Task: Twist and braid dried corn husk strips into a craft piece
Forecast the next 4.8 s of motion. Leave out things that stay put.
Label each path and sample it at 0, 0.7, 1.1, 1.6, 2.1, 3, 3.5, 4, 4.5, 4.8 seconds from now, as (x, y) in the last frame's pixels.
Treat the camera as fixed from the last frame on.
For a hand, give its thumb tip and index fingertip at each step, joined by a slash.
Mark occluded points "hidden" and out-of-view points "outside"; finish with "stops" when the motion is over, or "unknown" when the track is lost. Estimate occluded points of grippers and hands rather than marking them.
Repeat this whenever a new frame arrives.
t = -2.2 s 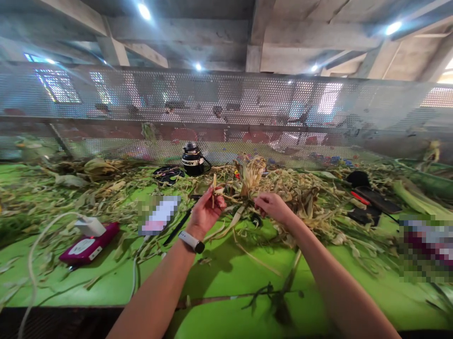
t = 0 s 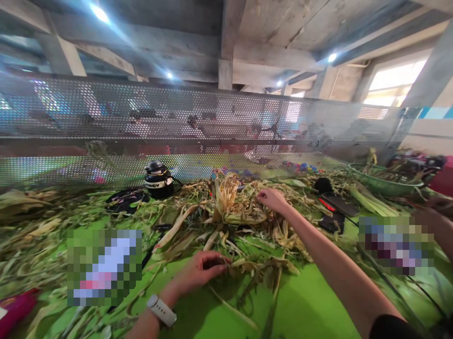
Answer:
whole corn husk bundle with green base and dried tips: (225, 198) (235, 182) (244, 181) (246, 191) stops
narrow pale husk strip: (211, 241) (211, 241) (211, 241) (211, 241) (211, 241) (211, 241) (211, 241) (211, 232) (209, 232) (204, 240)
left hand: (228, 269)/(231, 267) (229, 268)/(234, 267) (229, 268)/(233, 266) (229, 268)/(234, 266) (229, 270)/(233, 266) (217, 251)/(219, 236) (198, 234)/(202, 228) (198, 240)/(202, 240) (203, 245)/(203, 247) (204, 246)/(203, 247)
right hand: (259, 196)/(258, 198) (248, 184)/(245, 183) (248, 180)/(247, 177) (230, 210)/(231, 212) (230, 215)/(230, 219) (233, 196)/(232, 197) (241, 231)/(239, 233) (234, 220)/(231, 217) (219, 218)/(217, 220) (211, 236)/(206, 236)

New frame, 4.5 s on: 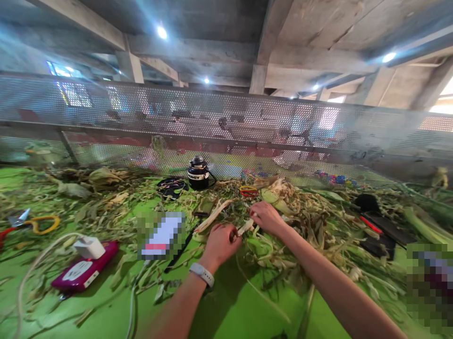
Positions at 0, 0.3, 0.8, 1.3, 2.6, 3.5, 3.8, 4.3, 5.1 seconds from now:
narrow pale husk strip: (245, 227) (239, 233) (278, 181) (248, 209) (242, 216) (248, 222) (248, 222) (248, 222) hidden
brownish dried husk piece: hidden hidden hidden hidden (309, 239) (288, 211) (265, 202) (239, 189) hidden
left hand: (238, 238)/(238, 239) (238, 239)/(237, 240) (235, 235)/(233, 242) (248, 235)/(247, 230) (239, 227)/(239, 225) (298, 232)/(290, 228) (268, 214)/(262, 214) (240, 195)/(231, 187) (253, 212)/(248, 202)
right hand: (252, 217)/(250, 218) (243, 231)/(238, 231) (274, 193)/(274, 191) (249, 219)/(249, 220) (312, 238)/(315, 243) (290, 244)/(289, 249) (279, 251)/(271, 242) (303, 233)/(298, 237) (328, 222)/(322, 221)

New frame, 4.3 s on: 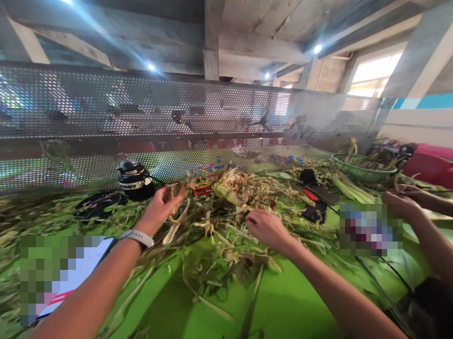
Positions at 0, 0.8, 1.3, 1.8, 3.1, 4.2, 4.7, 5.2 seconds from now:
wide pale husk leaf: hidden hidden (270, 196) (265, 188) (218, 212) (186, 189) (206, 213) (176, 222)
left hand: (182, 196)/(172, 190) (199, 212)/(195, 201) (203, 220)/(200, 209) (215, 215)/(212, 205) (210, 215)/(212, 207) (210, 197)/(201, 201) (210, 217)/(213, 219) (177, 226)/(182, 215)
right hand: (250, 220)/(247, 225) (274, 202)/(270, 202) (276, 195)/(276, 190) (268, 193)/(268, 193) (234, 225)/(234, 194) (265, 191)/(269, 198) (219, 228)/(216, 207) (240, 199)/(240, 195)

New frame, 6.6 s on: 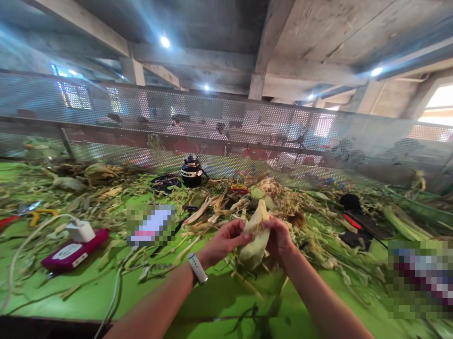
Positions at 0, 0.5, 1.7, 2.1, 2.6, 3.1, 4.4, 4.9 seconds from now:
wide pale husk leaf: (255, 235) (251, 232) (248, 224) (244, 226) (244, 222) (239, 218) (243, 220) (243, 221)
left hand: (254, 238)/(243, 236) (251, 235)/(240, 235) (249, 234)/(246, 233) (247, 234)/(246, 236) (240, 231)/(242, 236) (238, 230)/(238, 233) (245, 228)/(241, 230) (243, 230)/(242, 236)
right hand: (263, 223)/(258, 221) (256, 211)/(264, 224) (246, 224)/(248, 223) (243, 234)/(244, 231) (248, 232)/(247, 234) (248, 232)/(246, 234) (245, 226)/(245, 228) (244, 229)/(248, 236)

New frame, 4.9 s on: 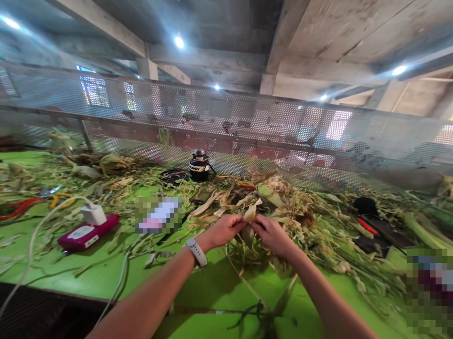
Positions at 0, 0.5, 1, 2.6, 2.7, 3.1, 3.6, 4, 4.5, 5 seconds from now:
wide pale husk leaf: (250, 217) (250, 219) (251, 221) (200, 187) (215, 192) (252, 211) (254, 208) (256, 207) (264, 210) (259, 209)
left hand: (250, 225)/(249, 232) (245, 226)/(243, 234) (248, 227)/(248, 234) (208, 192)/(208, 197) (221, 198)/(220, 202) (249, 222)/(251, 224) (252, 225)/(251, 235) (256, 230)/(255, 238) (248, 217)/(248, 222) (235, 203)/(234, 194)
right hand: (251, 224)/(255, 232) (253, 226)/(257, 233) (252, 228)/(255, 235) (306, 196)/(309, 204) (292, 203)/(294, 209) (247, 223)/(252, 228) (256, 215)/(251, 213) (254, 218)/(251, 220) (283, 200)/(280, 202) (269, 206)/(268, 212)

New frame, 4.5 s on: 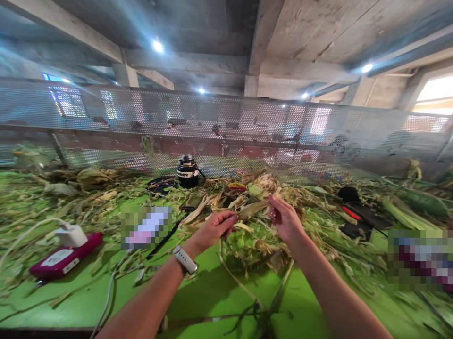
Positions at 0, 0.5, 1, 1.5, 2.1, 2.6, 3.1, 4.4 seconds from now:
wide pale husk leaf: (253, 209) (248, 209) (246, 218) (264, 207) hidden hidden hidden hidden
torn husk strip: hidden hidden (240, 231) (207, 192) (178, 189) (193, 195) (199, 196) (217, 198)
left hand: (239, 218)/(239, 223) (225, 205)/(224, 196) (241, 224)/(242, 228) (206, 193)/(209, 197) (175, 189)/(173, 183) (191, 193)/(191, 190) (199, 193)/(201, 193) (218, 203)/(218, 202)
right hand: (271, 197)/(268, 199) (258, 204)/(258, 211) (252, 210)/(253, 216) (258, 215)/(261, 220) (247, 243)/(243, 247) (251, 213)/(248, 210) unknown

